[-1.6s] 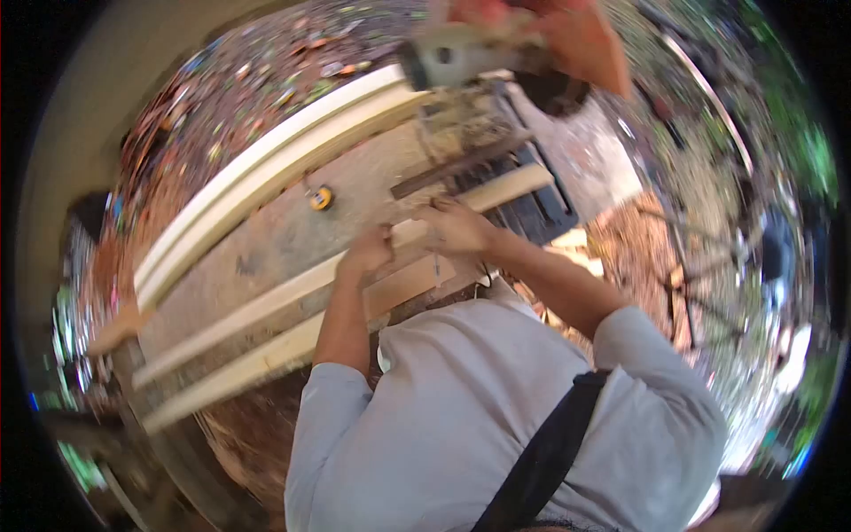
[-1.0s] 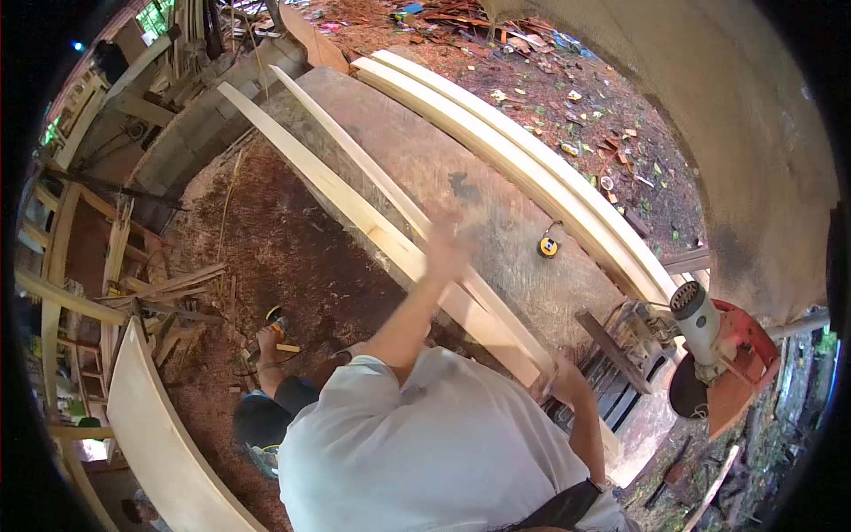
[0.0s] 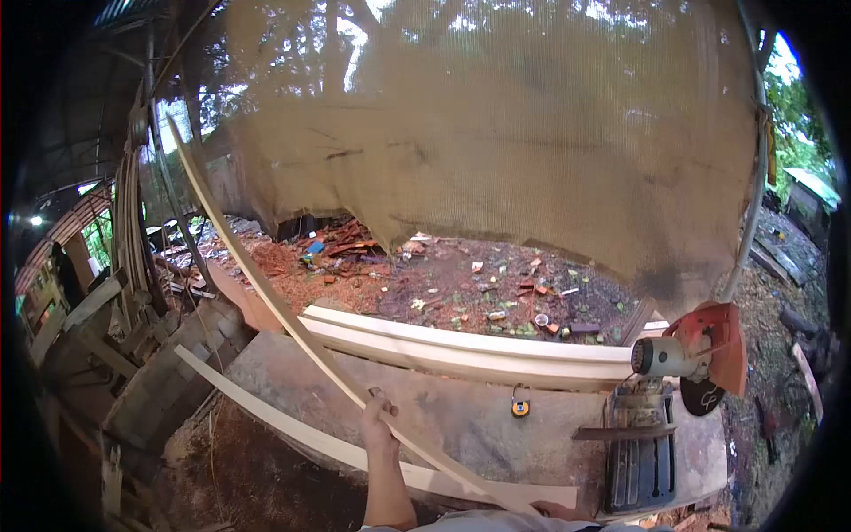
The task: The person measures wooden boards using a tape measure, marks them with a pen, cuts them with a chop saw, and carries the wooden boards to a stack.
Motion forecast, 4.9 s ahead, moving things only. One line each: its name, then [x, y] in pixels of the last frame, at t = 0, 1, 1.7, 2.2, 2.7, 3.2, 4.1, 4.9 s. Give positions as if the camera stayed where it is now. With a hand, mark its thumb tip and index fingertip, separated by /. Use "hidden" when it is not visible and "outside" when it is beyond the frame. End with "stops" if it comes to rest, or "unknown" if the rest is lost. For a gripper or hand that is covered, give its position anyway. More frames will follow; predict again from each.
long pale wooden board: [348, 386] [335, 266] [620, 358] [566, 518] [493, 491] [494, 486] [418, 444] [418, 444]
yellow and black tape measure: [520, 407] [520, 407] [520, 407] [520, 407] [520, 407] [520, 407] [520, 405] [520, 475]
white pen: hidden [615, 383] hidden hidden hidden hidden [566, 487] [528, 478]
left hand: [377, 390]/[375, 394] [395, 418]/[378, 398] [392, 462]/[392, 444] [292, 411]/[295, 409] [485, 470]/[473, 464] [478, 449]/[458, 451] [522, 409]/[516, 403] [517, 476]/[526, 470]
right hand: [531, 521]/[527, 506] [581, 343]/[566, 333] [799, 279]/[748, 224] unknown

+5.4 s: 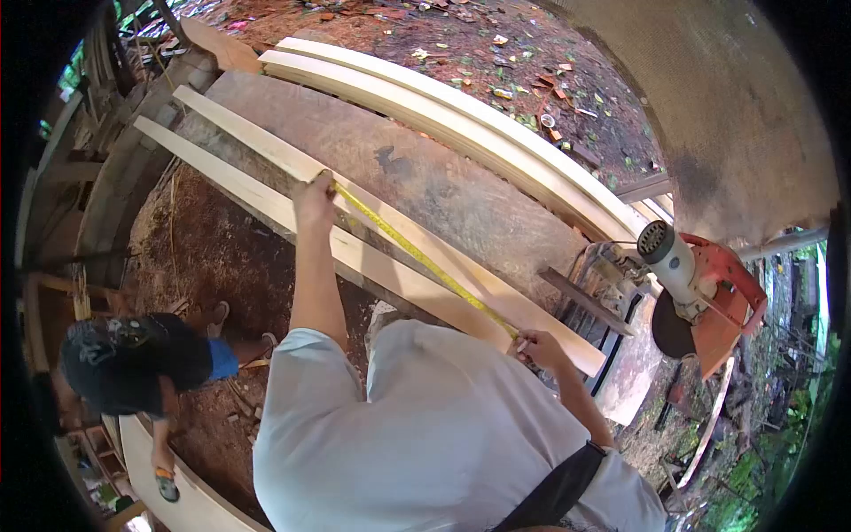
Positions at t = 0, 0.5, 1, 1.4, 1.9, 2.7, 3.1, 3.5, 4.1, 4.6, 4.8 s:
yellow and black tape measure: [523, 343] [497, 349] [517, 365] [423, 264] [344, 194] [376, 222] [482, 301] [594, 366] [613, 372] stops
white pen: [521, 346] hidden hidden hidden [329, 179] [353, 204] [472, 294] [575, 359] [594, 365] [589, 376] [607, 383]
left hand: [336, 178]/[337, 180] [427, 255]/[428, 263] [262, 153]/[263, 157] [292, 185]/[291, 190] [306, 198]/[306, 207] [307, 197]/[299, 196] [294, 196]/[294, 200] [480, 269]/[477, 258] [559, 385]/[555, 375] [556, 380]/[553, 375] [565, 380]/[578, 363]
right hand: [519, 345]/[517, 349] [492, 347]/[492, 352] [533, 373]/[534, 376] [409, 258]/[412, 262] [328, 185]/[334, 190] [357, 217]/[364, 222] [474, 302]/[480, 297] [585, 362]/[593, 361] [601, 371]/[609, 369] [601, 370]/[613, 367] [576, 371]/[568, 371]

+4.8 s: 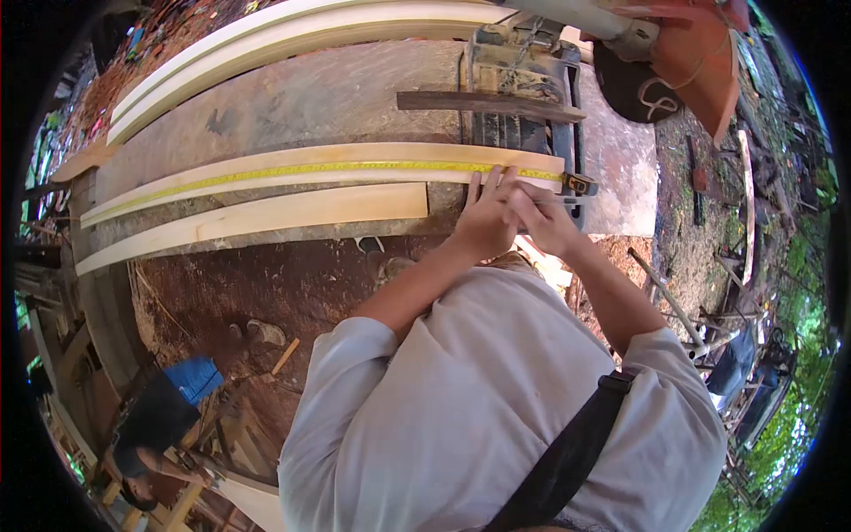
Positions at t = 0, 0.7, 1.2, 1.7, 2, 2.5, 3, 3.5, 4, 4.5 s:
yellow and black tape measure: [578, 185] [577, 183] [575, 183] [576, 184] [577, 185] [567, 184] [570, 203] [481, 224] [444, 215] [407, 170]
white pen: [569, 199] [481, 132] [477, 128] [475, 127] [473, 126] [562, 206] [534, 213] [501, 221] [449, 217] [418, 210]
left hand: [516, 217]/[522, 187] [522, 211]/[518, 170] [525, 217]/[522, 174] unknown
right hand: [508, 201]/[499, 206] [441, 147]/[441, 148] [439, 148]/[439, 148] [439, 146]/[439, 147] [439, 149]/[439, 150] [560, 176]/[569, 174] [565, 203]/[572, 194] [476, 227]/[481, 220] [426, 231]/[434, 205] [395, 183]/[414, 152]

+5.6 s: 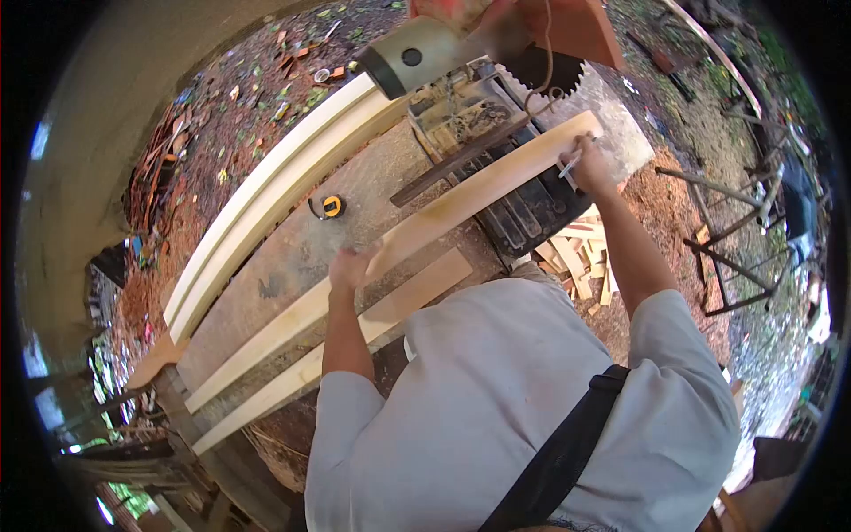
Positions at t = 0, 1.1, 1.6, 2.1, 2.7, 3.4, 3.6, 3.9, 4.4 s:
long pale wooden board: [392, 246] [396, 228] stops
white pen: [569, 165] [585, 127] hidden hidden hidden [571, 69] [572, 74] [575, 82] hidden
red and grey chop saw: [505, 33] [505, 33] [505, 33] [519, 59] [529, 97] [531, 107] [531, 108] [533, 110] [530, 117]
left hand: [378, 245]/[353, 258] [405, 219]/[383, 227] [403, 213]/[378, 229] [435, 228]/[406, 222] [442, 224]/[411, 220] stops
right hand: [564, 157]/[576, 139] [577, 120]/[588, 109] unknown

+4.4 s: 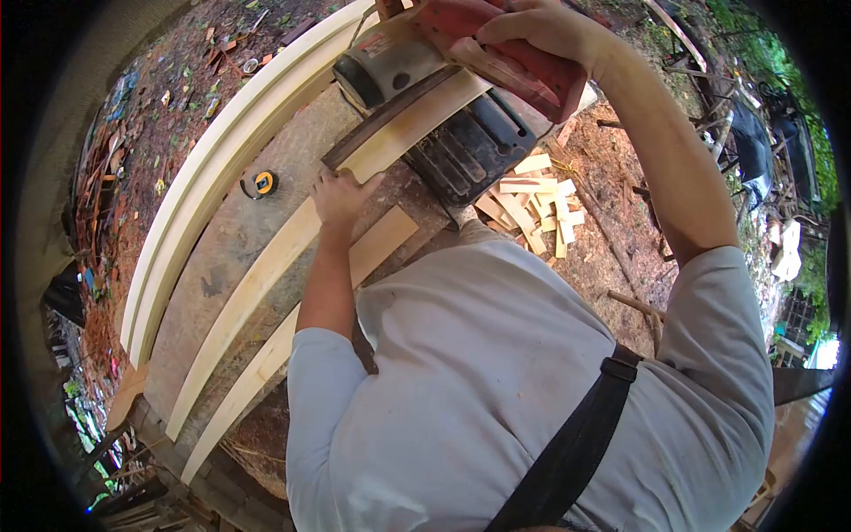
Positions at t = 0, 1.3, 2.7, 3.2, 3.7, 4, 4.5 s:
long pale wooden board: [335, 196] [337, 192] [306, 228] [307, 232] [287, 252] [287, 252] [259, 284]
white pen: hidden [508, 0] hidden [535, 72] [505, 108] [479, 140] [420, 220]
red and grey chop saw: [463, 51] [464, 47] outside stops
short wooden offcut: hidden hidden [518, 63] [518, 63] [552, 72] [608, 135] hidden
left hand: [379, 177]/[343, 180] [381, 178]/[347, 180] [360, 206]/[334, 196] [364, 207]/[344, 199] [328, 273]/[322, 270] [295, 316]/[296, 311] [245, 312]/[246, 308]

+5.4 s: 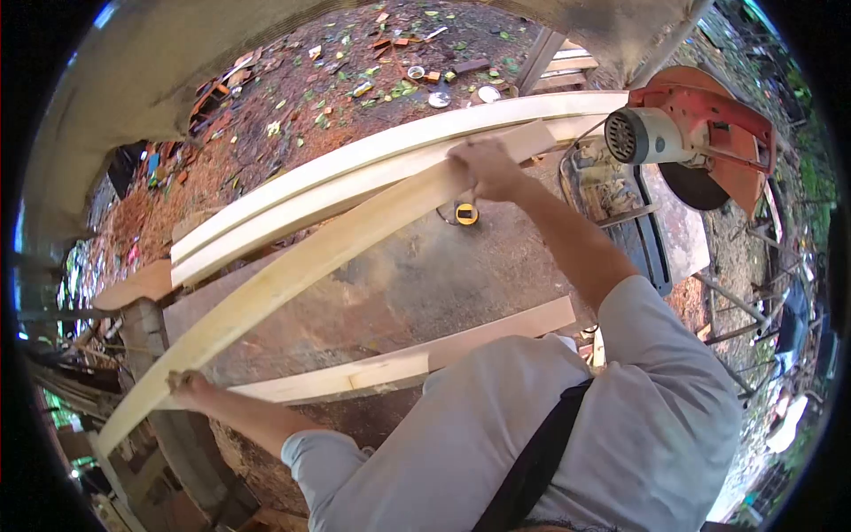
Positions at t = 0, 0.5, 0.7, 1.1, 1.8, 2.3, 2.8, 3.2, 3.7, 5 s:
long pale wooden board: [326, 249] [376, 202] [361, 191] [373, 179] [387, 172] stops
long pale wooden board: [356, 375] [356, 375] [356, 375] [356, 375] [356, 375] [378, 362] [441, 320] [463, 297] [471, 278] hidden
white pen: [527, 222] [482, 176] [473, 174] [490, 163] [488, 282] [518, 329] [585, 303] [596, 299] [596, 277] hidden
left hand: [169, 374]/[170, 367] [235, 279]/[238, 276] [288, 231]/[285, 233] [313, 204]/[311, 210] [402, 326]/[392, 320] [381, 377]/[379, 359] [441, 340]/[442, 328] [480, 318]/[477, 302] [484, 307]/[486, 276] unknown
right hand: [468, 183]/[449, 159] [483, 170]/[486, 142] [472, 168]/[474, 140] [485, 162]/[492, 140] [483, 278]/[481, 262] [517, 340]/[510, 315] [585, 303]/[581, 281] [597, 291]/[599, 275] [606, 265]/[613, 246] unknown

